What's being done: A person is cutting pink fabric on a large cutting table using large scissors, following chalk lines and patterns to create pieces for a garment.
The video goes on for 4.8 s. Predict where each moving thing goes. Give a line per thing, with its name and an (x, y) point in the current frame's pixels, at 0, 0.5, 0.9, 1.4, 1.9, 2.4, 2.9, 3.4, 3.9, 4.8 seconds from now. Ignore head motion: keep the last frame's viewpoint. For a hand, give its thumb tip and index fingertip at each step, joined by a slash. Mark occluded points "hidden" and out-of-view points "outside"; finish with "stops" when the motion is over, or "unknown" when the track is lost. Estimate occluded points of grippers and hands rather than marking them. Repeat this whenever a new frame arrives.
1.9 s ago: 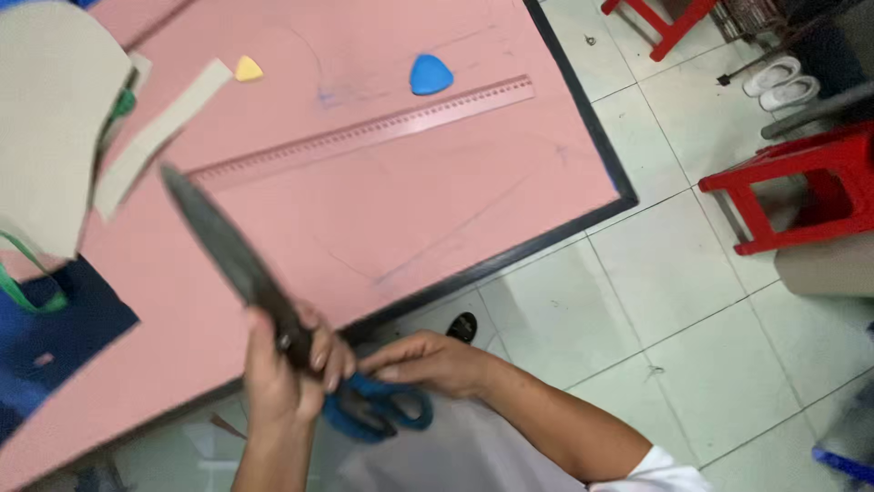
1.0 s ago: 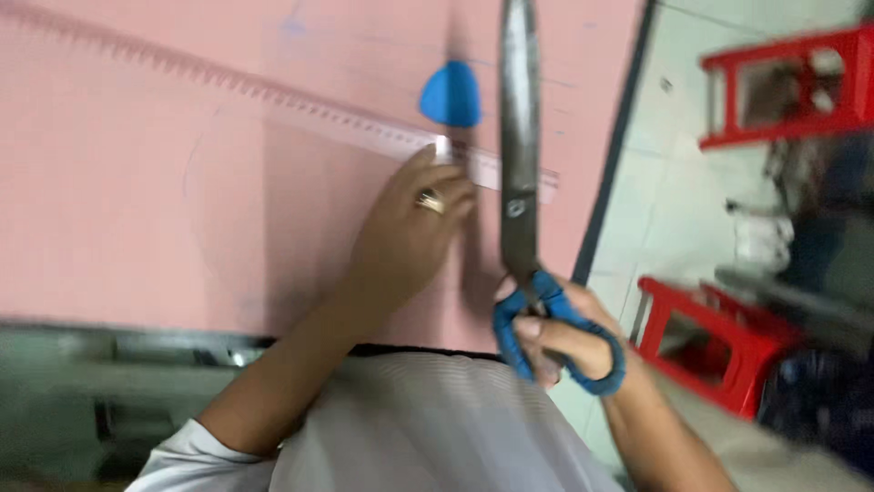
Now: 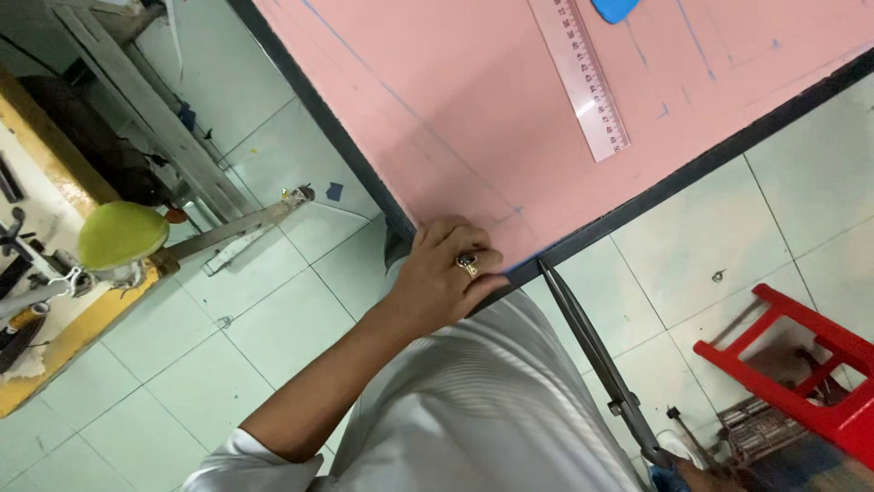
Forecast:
large blue-handled tailor scissors: (621, 399) (605, 376) (596, 356) (606, 357) (626, 358) (598, 305) (597, 297) (565, 270) (528, 237) (472, 192)
left hand: (513, 282)/(498, 262) (497, 263)/(489, 265) (497, 261)/(488, 266) (496, 257)/(485, 263) (505, 278)/(484, 268) (482, 261)/(410, 162) (479, 261)/(406, 163) (479, 259)/(401, 159) (475, 258)/(396, 158) (397, 207)/(380, 176)
right hand: (644, 441)/(682, 434) (635, 485)/(630, 416) (620, 450)/(620, 404) (638, 456)/(635, 419) (667, 461)/(664, 409) (648, 390)/(636, 349) (649, 415)/(646, 333) (615, 363)/(611, 333) (573, 322)/(566, 290) (503, 282)/(512, 285)

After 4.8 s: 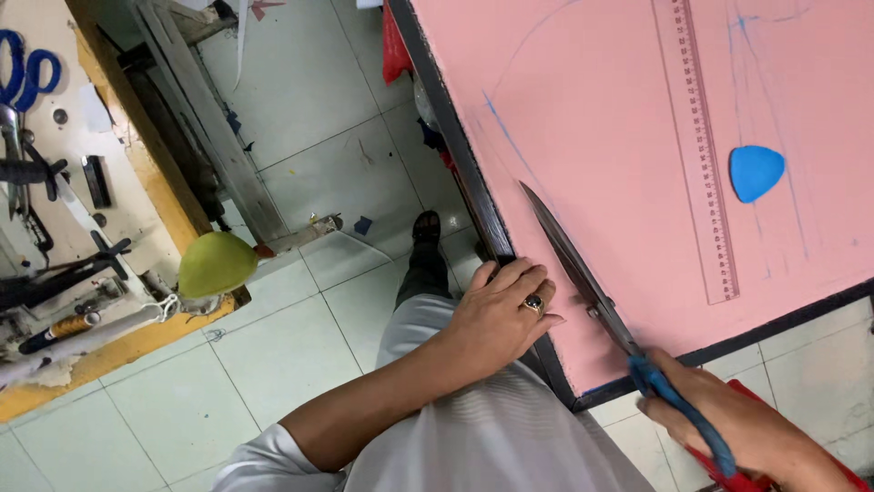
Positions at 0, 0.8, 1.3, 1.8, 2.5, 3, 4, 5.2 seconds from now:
large blue-handled tailor scissors: (605, 309) (567, 257) (552, 229) (551, 198) (572, 296) (640, 440) (416, 444) (519, 392)
narrow pink fabric offcut: hidden hidden (517, 223) (518, 217) (539, 306) outside hidden hidden
left hand: (562, 321)/(547, 290) (544, 306)/(536, 291) (540, 304)/(528, 295) (542, 298)/(526, 291) (511, 275)/(509, 277) outside (686, 331)/(696, 322) (658, 348)/(656, 358)
right hand: (637, 400)/(640, 402) (594, 344)/(588, 331) (580, 315)/(584, 314) (585, 279)/(594, 283) (599, 393)/(574, 373) outside/(584, 464) (376, 475)/(365, 483) (459, 424)/(477, 412)

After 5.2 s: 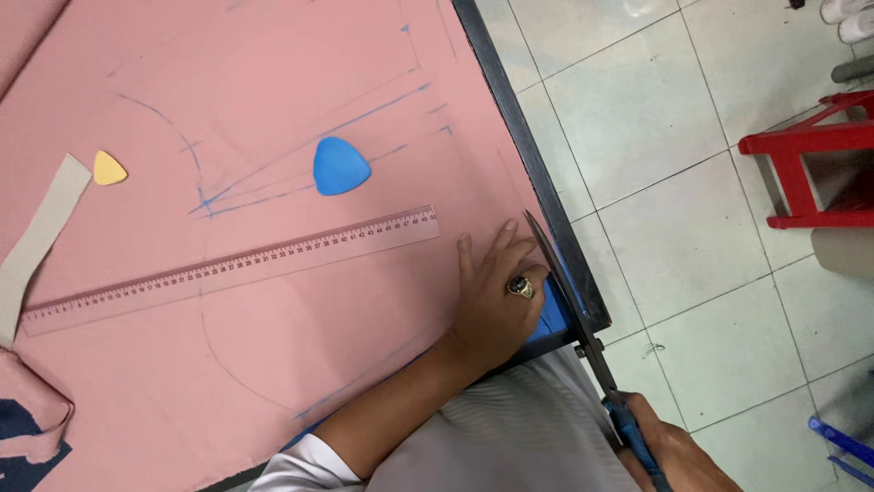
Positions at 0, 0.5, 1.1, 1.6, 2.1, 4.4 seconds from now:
large blue-handled tailor scissors: (593, 350) (582, 321) (565, 280) (555, 261) (552, 249) (582, 62)
left hand: (530, 273)/(539, 283) (531, 274)/(538, 281) (528, 282)/(531, 289) (516, 284)/(522, 292) (460, 224)/(456, 190) (560, 161)/(471, 126)
right hand: (615, 446)/(609, 406) (597, 413)/(594, 391) (577, 370)/(582, 368) (573, 356)/(579, 352) (572, 338)/(574, 335) outside

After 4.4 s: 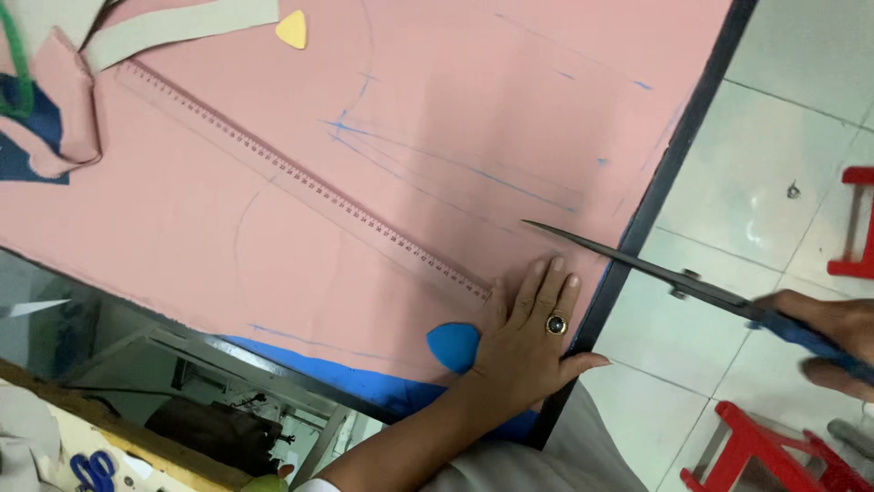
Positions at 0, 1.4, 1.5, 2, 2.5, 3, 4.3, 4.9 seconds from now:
large blue-handled tailor scissors: (690, 286) (569, 225) (561, 222) (520, 205) (510, 205) (479, 191) (449, 431) (401, 424)
clear plastic ruler: (300, 189) (300, 189) (300, 189) (300, 189) (300, 189) (300, 189) (238, 48) (150, 54)
left hand: (608, 361)/(575, 276) (421, 225)/(348, 158) (418, 224)/(338, 157) (408, 223)/(338, 156) (406, 225)/(334, 157) (404, 225)/(331, 155) (371, 112)/(361, 93) (270, 192)/(267, 151)
right hand: (848, 339)/(788, 293) (654, 300)/(630, 261) (644, 297)/(625, 259) (590, 279)/(565, 225) (582, 272)/(573, 255) (543, 261)/(534, 229) outside outside

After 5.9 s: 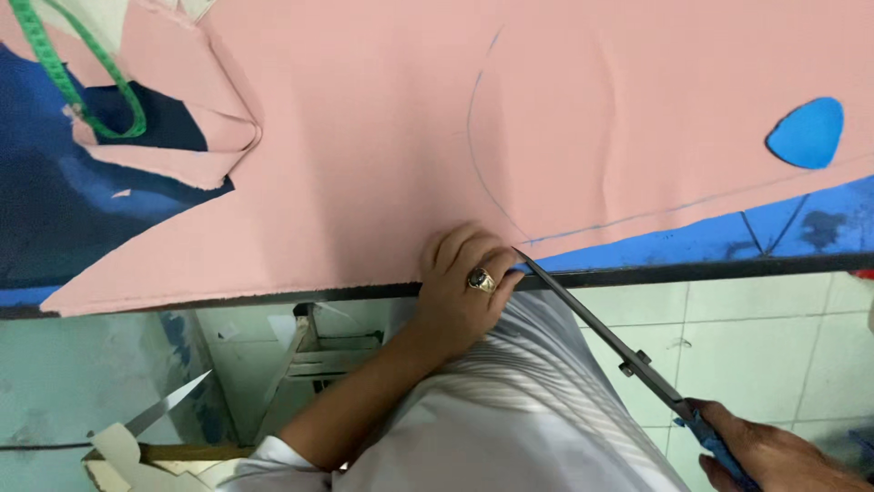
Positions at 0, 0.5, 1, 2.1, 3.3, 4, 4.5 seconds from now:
large blue-handled tailor scissors: (638, 365) (635, 345) (625, 354) (555, 324) (478, 290) (450, 269) (445, 248)
large chalk-marked pink fabric: (451, 123) (451, 123) (451, 123) (451, 123) (474, 47) outside outside
left hand: (520, 266)/(508, 265) (510, 251)/(509, 273) (505, 255)/(517, 258) (496, 252)/(503, 261) (430, 261)/(431, 270) (286, 122)/(276, 115) (424, 147)/(466, 34)
right hand: (706, 466)/(689, 411) (717, 435)/(687, 399) (698, 443)/(676, 409) (586, 414)/(579, 389) (455, 382)/(469, 369) (419, 355)/(420, 342) (405, 337)/(415, 335)

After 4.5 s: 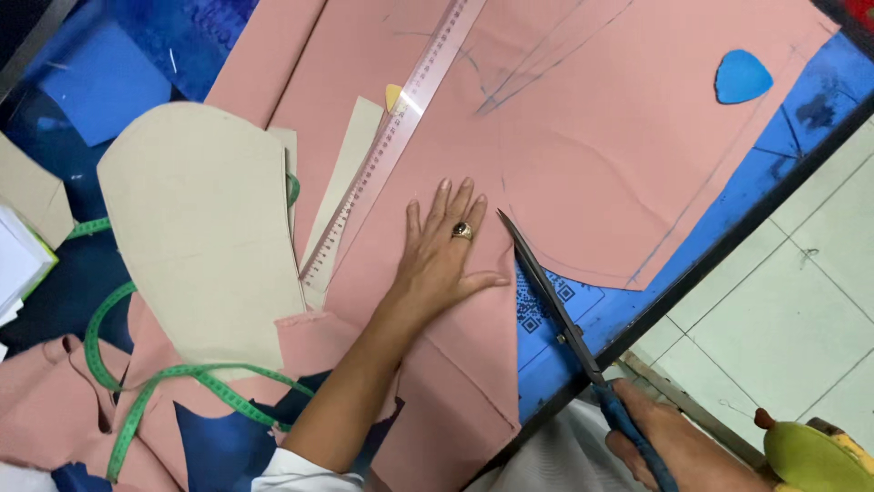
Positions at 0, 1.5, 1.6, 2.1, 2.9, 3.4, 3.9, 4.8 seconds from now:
large blue-handled tailor scissors: (572, 335) (514, 300) (512, 299) (501, 272) (492, 231) (493, 218) (502, 276) (791, 263)
large chalk-marked pink fabric: (519, 164) (519, 164) (519, 164) (519, 164) (519, 164) (519, 164) (519, 164) (657, 82)
left hand: (507, 279)/(484, 197) (489, 254)/(477, 194) (487, 252)/(477, 195) (485, 252)/(477, 189) (479, 250)/(474, 184) (482, 247)/(473, 184) (475, 232)/(464, 185) (590, 123)/(546, 94)
right hand: (607, 431)/(612, 422) (518, 390)/(521, 393) (513, 386)/(518, 395) (496, 360)/(492, 356) (487, 321)/(483, 314) (494, 308)/(481, 298) (513, 369)/(508, 360) outside

